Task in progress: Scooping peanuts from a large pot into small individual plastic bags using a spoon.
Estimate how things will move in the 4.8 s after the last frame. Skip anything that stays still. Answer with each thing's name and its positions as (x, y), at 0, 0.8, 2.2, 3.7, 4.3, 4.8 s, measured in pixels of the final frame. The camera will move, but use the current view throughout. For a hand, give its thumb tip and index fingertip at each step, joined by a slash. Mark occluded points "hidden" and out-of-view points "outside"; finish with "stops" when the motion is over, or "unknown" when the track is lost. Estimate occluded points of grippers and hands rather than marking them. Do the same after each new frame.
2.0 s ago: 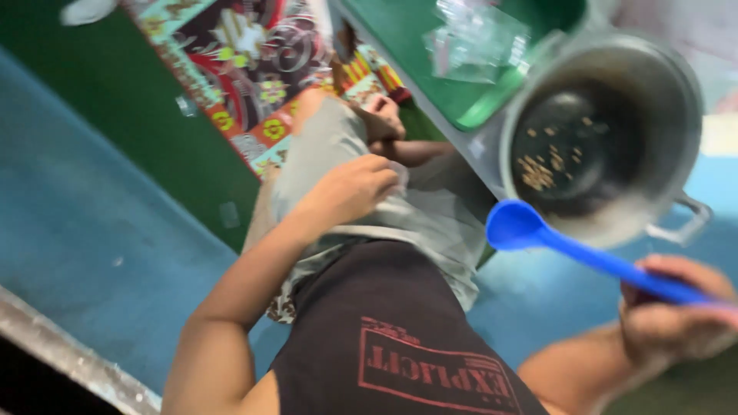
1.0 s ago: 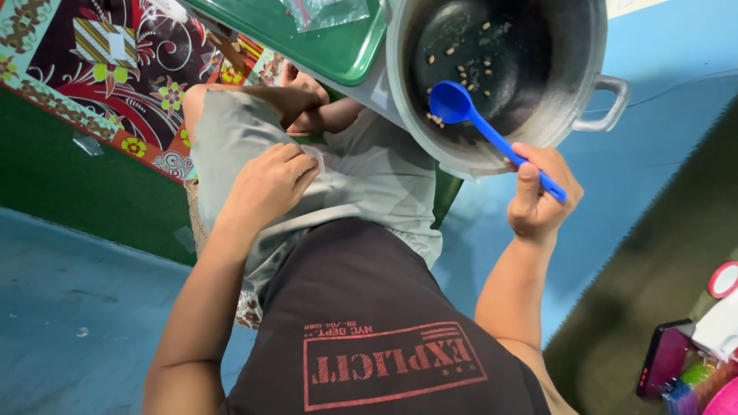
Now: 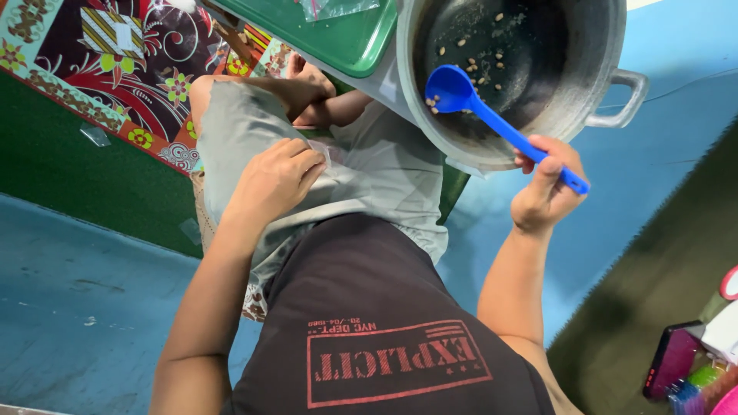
blue plastic spoon: (498, 124) (499, 116) (389, 184) (427, 239) hidden (571, 227)
small clear zip bag: (319, 153) (333, 135) (348, 190) (361, 194) hidden hidden
left hand: (326, 162)/(317, 161) (333, 144)/(332, 136) (355, 195)/(353, 186) (352, 195)/(351, 185) (338, 185)/(338, 180) (315, 173)/(316, 166)
right hand: (555, 158)/(531, 142) (568, 171)/(550, 152) (361, 198)/(353, 178) (377, 202)/(377, 203) unknown

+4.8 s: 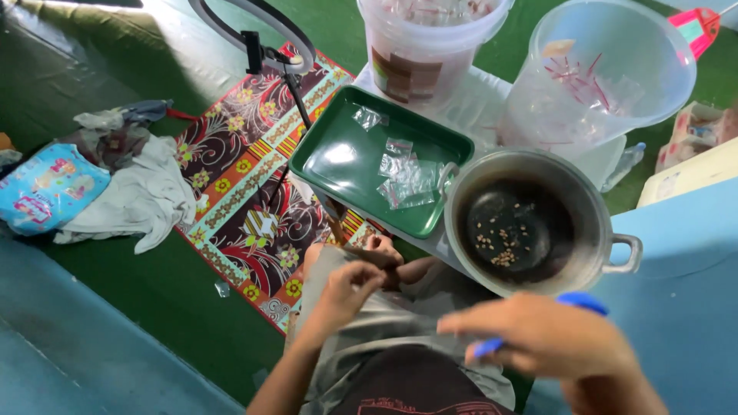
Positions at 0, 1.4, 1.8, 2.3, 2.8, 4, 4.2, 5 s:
blue plastic spoon: (559, 311) (439, 302) (434, 295) (442, 329) (474, 324) (562, 219) (545, 241) (538, 252)
small clear zip bag: hidden (414, 283) (398, 292) (411, 289) (405, 287) (389, 273) stops
left hand: (380, 283)/(381, 278) (394, 289)/(400, 271) (387, 297)/(387, 291) (413, 295)/(409, 288) (399, 302)/(398, 304) (391, 283)/(386, 279) (391, 284)/(385, 279) (391, 278)/(386, 275)
right hand: (473, 357)/(442, 324) (408, 302)/(416, 266) (408, 290)/(413, 281) (411, 290)/(415, 287) (416, 300)/(421, 304) (576, 255)/(577, 236) (553, 267)/(552, 249) (585, 275)/(563, 262)

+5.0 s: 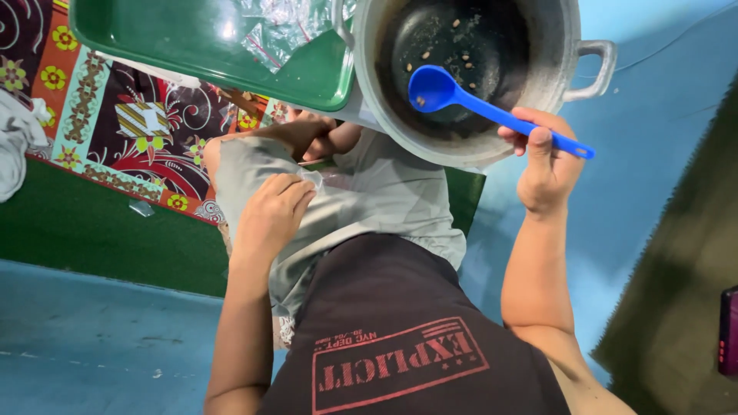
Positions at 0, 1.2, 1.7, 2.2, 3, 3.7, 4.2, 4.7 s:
blue plastic spoon: (487, 111) (395, 172) (356, 339) (378, 325) (405, 323) (407, 108) (430, 336) (399, 361)
small clear zip bag: (311, 180) (310, 150) (314, 162) (317, 164) (315, 164) (309, 167) (312, 172) (315, 176)
left hand: (317, 191)/(310, 188) (317, 157)/(299, 160) (316, 176)/(303, 174) (318, 177)/(306, 173) (316, 175)/(304, 174) (312, 177)/(300, 176) (311, 187)/(302, 180) (315, 184)/(303, 184)
right hand: (545, 129)/(518, 115) (464, 237)/(433, 196) (429, 361)/(388, 360) (473, 405)/outside (403, 340)/(364, 325) (516, 211)/(462, 177) (583, 256)/(541, 267) (536, 269)/(481, 280)

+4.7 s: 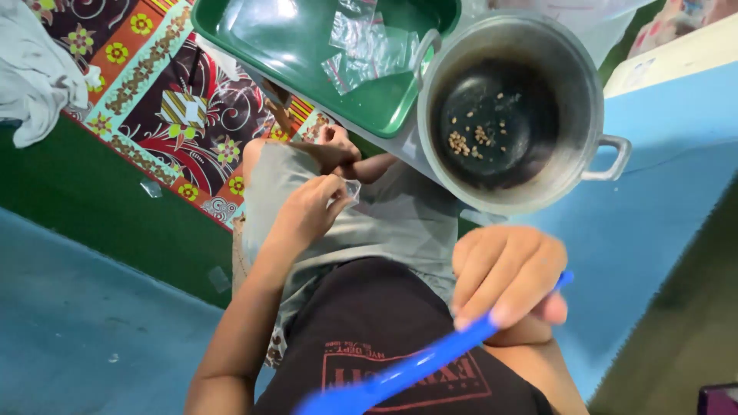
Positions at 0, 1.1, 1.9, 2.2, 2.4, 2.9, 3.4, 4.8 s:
blue plastic spoon: (427, 361) (404, 197) (526, 137) (504, 165) (510, 166) (480, 155) (443, 162) (445, 201)
small clear zip bag: (349, 191) (351, 177) (340, 171) (347, 160) (355, 155) (389, 137) (370, 132) (386, 184)
left hand: (347, 199)/(338, 196) (355, 173)/(339, 182) (343, 183)/(341, 177) (349, 176)/(347, 172) (357, 169)/(354, 166) (387, 148)/(366, 135) (387, 134)/(362, 128) (383, 184)/(382, 175)
right hand: (569, 297)/(513, 302) (368, 227)/(384, 182) (537, 167)/(541, 153) (520, 191)/(516, 176) (541, 192)/(527, 179) (529, 205)/(510, 179) (471, 221)/(466, 198) (391, 179)/(394, 175)

